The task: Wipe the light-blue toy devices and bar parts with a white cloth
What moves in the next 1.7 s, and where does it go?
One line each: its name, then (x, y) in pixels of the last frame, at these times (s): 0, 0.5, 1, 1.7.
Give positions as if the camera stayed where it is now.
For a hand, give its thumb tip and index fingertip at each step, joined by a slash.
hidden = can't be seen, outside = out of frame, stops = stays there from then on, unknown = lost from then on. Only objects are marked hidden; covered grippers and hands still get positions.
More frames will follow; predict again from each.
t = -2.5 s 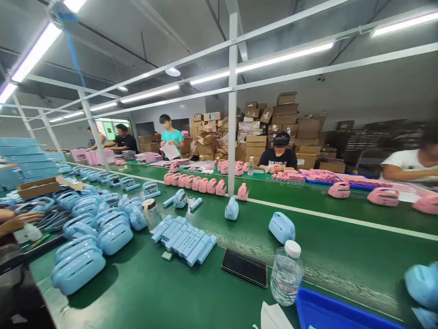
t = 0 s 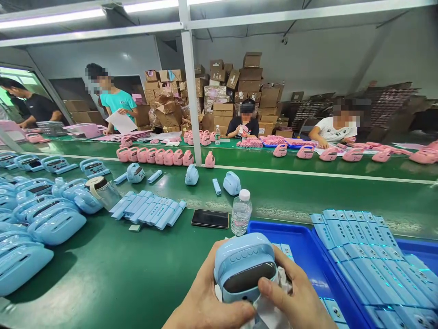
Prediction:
light-blue toy speaker with handle: (245, 267) (243, 268) (239, 271) (236, 253)
white wiping cloth: (272, 302) (274, 301) (275, 288) (238, 287)
left hand: (255, 311)/(248, 248) (253, 305)/(243, 251) (248, 300)/(241, 252) (249, 284)/(236, 246)
right hand: (258, 275)/(248, 241) (256, 288)/(250, 246) (261, 278)/(251, 250) (254, 273)/(244, 262)

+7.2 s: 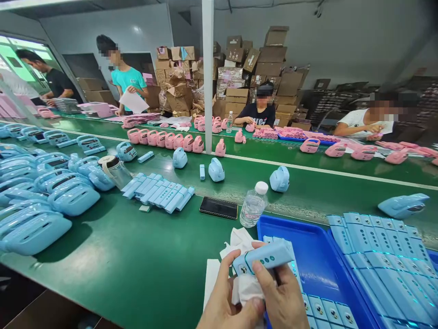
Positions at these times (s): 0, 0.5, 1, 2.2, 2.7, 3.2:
white wiping cloth: (248, 289) (162, 265) (170, 263) (242, 292) (200, 299) (163, 272)
light-blue bar-shaped toy microphone: (264, 257) (232, 272) (218, 282) (250, 246) (264, 256) (214, 274)
left hand: (257, 290)/(238, 250) (159, 270)/(162, 264) (164, 270)/(167, 264) (233, 250)/(243, 275) (188, 254)/(202, 263) (146, 246)/(161, 251)
right hand: (253, 258)/(251, 248) (224, 273)/(229, 266) (210, 289)/(213, 275) (258, 260)/(254, 239) (252, 246)/(257, 259) (212, 282)/(228, 285)

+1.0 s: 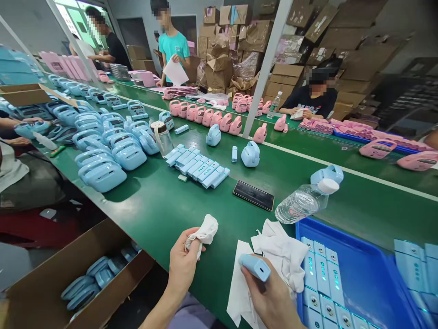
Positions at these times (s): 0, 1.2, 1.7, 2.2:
white wiping cloth: (203, 233) (301, 292) (239, 277) (205, 241)
light-blue bar-shaped toy microphone: (255, 267) (312, 248) (322, 263) (254, 259)
left hand: (199, 238)/(200, 233) (295, 246)/(298, 274) (231, 232)/(240, 244) (193, 214)/(202, 221)
right hand: (248, 271)/(248, 258) (331, 267)/(310, 241) (312, 248)/(305, 261) (254, 267)/(266, 273)

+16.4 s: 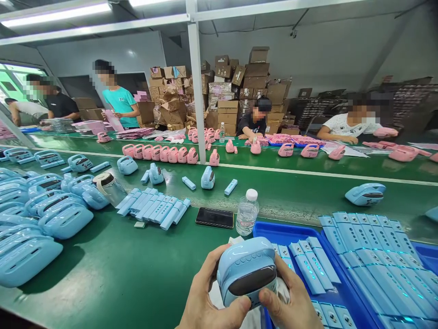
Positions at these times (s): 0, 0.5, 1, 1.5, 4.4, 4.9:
white wiping cloth: (281, 292) (279, 273) (265, 263) (265, 270) (316, 208) (281, 188)
light-blue toy speaker with handle: (247, 271) (233, 268) (243, 253) (232, 266) (295, 220) (273, 184)
left hand: (248, 297)/(236, 248) (241, 284)/(225, 252) unknown
right hand: (264, 288)/(253, 248) (278, 257)/(272, 250) (254, 270)/(256, 258) (259, 255)/(253, 249) (301, 201)/(313, 214) (278, 180)/(281, 183)

